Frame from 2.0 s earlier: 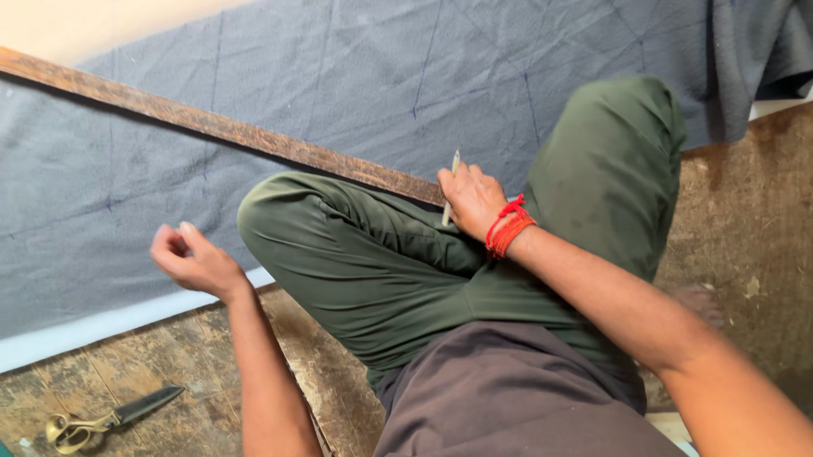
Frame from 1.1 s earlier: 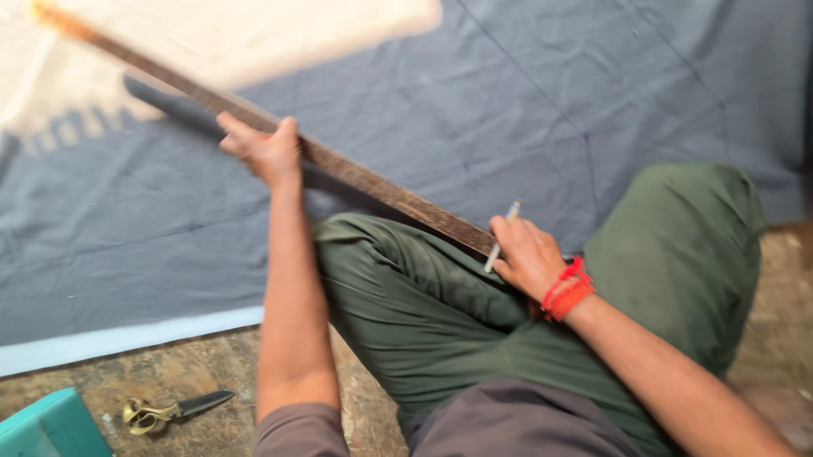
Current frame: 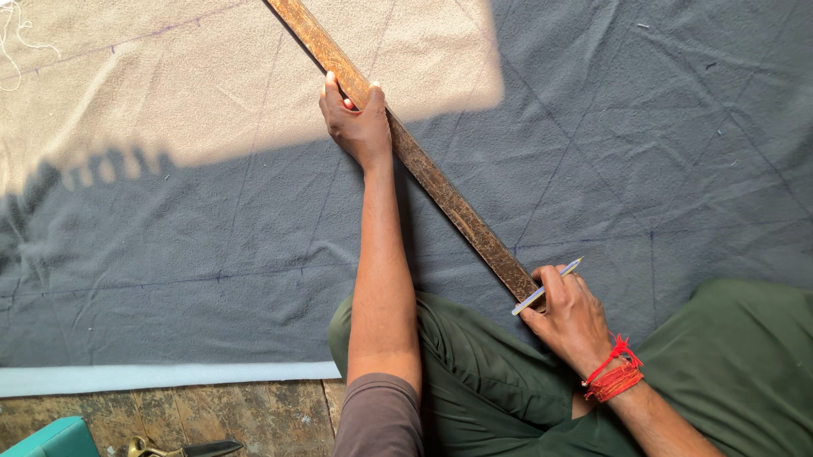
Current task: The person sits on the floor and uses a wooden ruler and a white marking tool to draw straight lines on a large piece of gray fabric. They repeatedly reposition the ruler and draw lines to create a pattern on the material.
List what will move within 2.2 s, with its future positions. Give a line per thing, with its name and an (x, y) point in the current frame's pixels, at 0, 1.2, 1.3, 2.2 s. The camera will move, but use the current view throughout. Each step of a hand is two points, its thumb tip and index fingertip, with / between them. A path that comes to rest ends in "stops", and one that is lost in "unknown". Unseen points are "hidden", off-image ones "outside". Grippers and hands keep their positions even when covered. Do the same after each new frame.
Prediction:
long wooden ruler: (358, 91) (370, 123) (371, 125) (356, 96)
left hand: (374, 88)/(330, 72) (356, 98)/(314, 78) (357, 96)/(313, 79) (372, 94)/(323, 73)

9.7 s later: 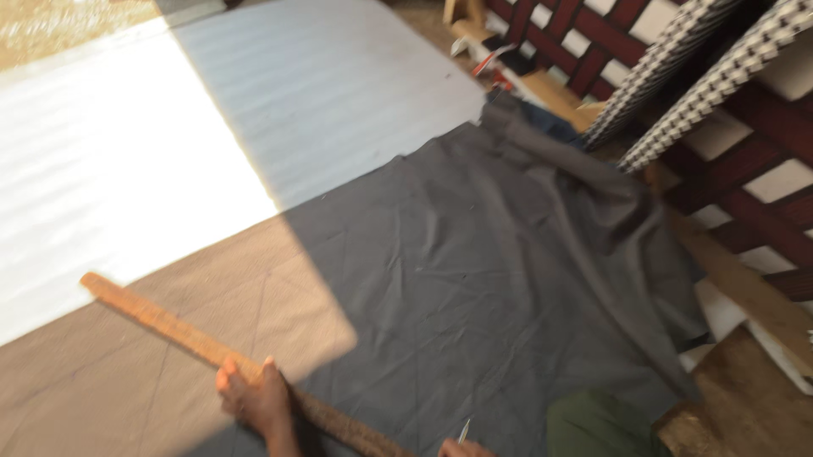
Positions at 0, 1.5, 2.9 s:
long wooden ruler: (258, 376) (266, 383) (273, 393)
left hand: (270, 362)/(226, 362) (260, 372)/(218, 367) (253, 381)/(209, 378)

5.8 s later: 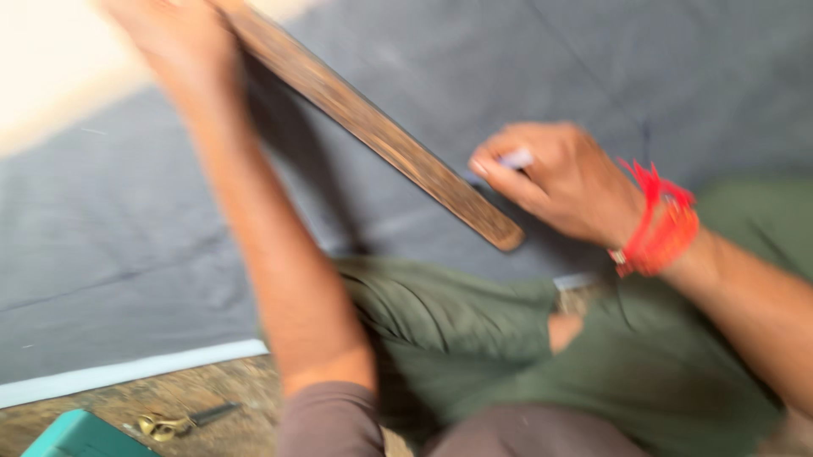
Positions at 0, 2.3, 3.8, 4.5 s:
long wooden ruler: hidden (264, 10) (191, 58) (209, 41)
white marking pen: (511, 163) outside (463, 200) (481, 189)
right hand: (483, 169)/(482, 163) outside (459, 237)/(444, 204) (450, 220)/(459, 186)

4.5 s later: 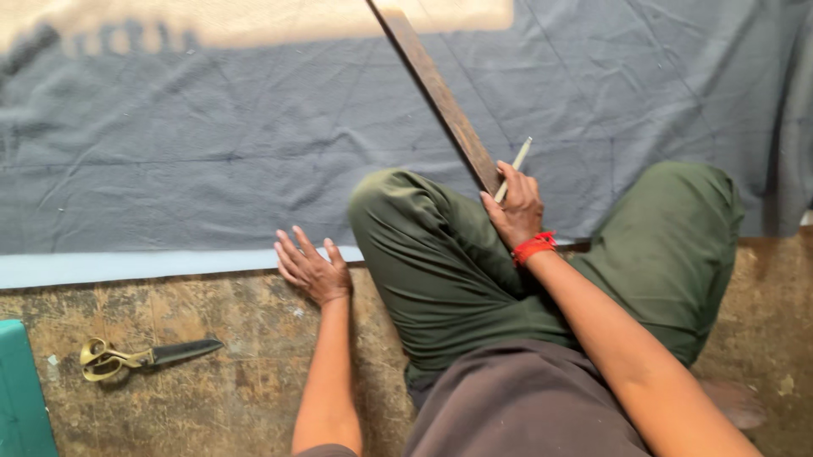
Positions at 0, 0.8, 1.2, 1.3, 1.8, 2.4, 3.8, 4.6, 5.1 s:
long wooden ruler: (400, 32) (396, 116) (321, 54) (312, 42) (331, 63) (317, 52) (296, 16) (308, 36) (305, 67)
white marking pen: (513, 170) (444, 140) (422, 139) (442, 157) (443, 170) (448, 189) (452, 211) (446, 200) (445, 201)
left hand: (327, 241)/(294, 226) (328, 246)/(294, 233) (327, 246)/(295, 233) (326, 242)/(293, 231) (309, 15)/(279, 22) (299, 28)/(276, 34) (329, 26)/outside (289, 29)/(266, 25) (254, 67)/(269, 70)
right hand: (484, 195)/(501, 163) (418, 176)/(432, 148) (403, 178)/(412, 142) (417, 196)/(429, 158) (432, 205)/(440, 176) (429, 210)/(440, 183) (436, 229)/(447, 213) (432, 222)/(442, 197) (425, 219)/(437, 195)

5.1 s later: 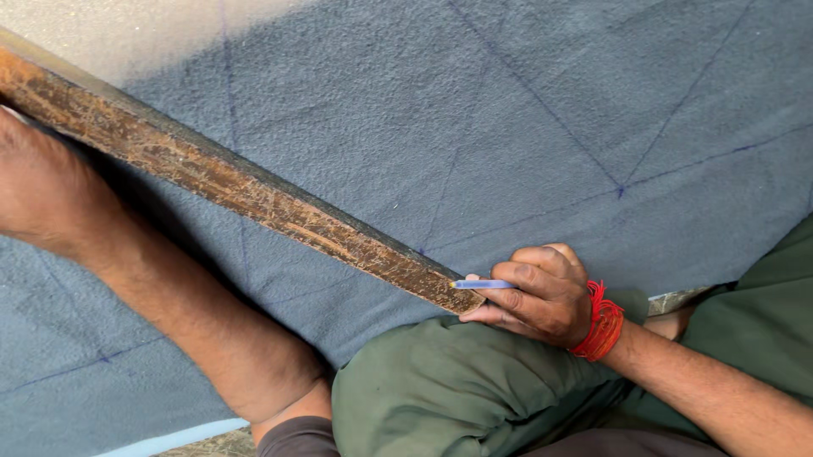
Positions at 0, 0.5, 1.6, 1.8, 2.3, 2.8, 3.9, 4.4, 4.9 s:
long wooden ruler: (95, 117) (81, 108) outside outside (23, 59) outside outside outside (98, 133)
white marking pen: (488, 284) (488, 279) (513, 241) (505, 239) (509, 237) (460, 251) (455, 246) (454, 246) (494, 270)
left hand: outside/(32, 85) outside/(11, 51) outside outside outside outside (63, 26)/outside (72, 30)/outside outside
right hand: (464, 318)/(475, 287) (466, 309)/(476, 285) (510, 246)/(490, 228) (503, 239)/(480, 226) (517, 234)/(490, 221) (434, 303)/(437, 260) (437, 291)/(442, 257) (432, 292)/(437, 259) (457, 327)/(477, 287)

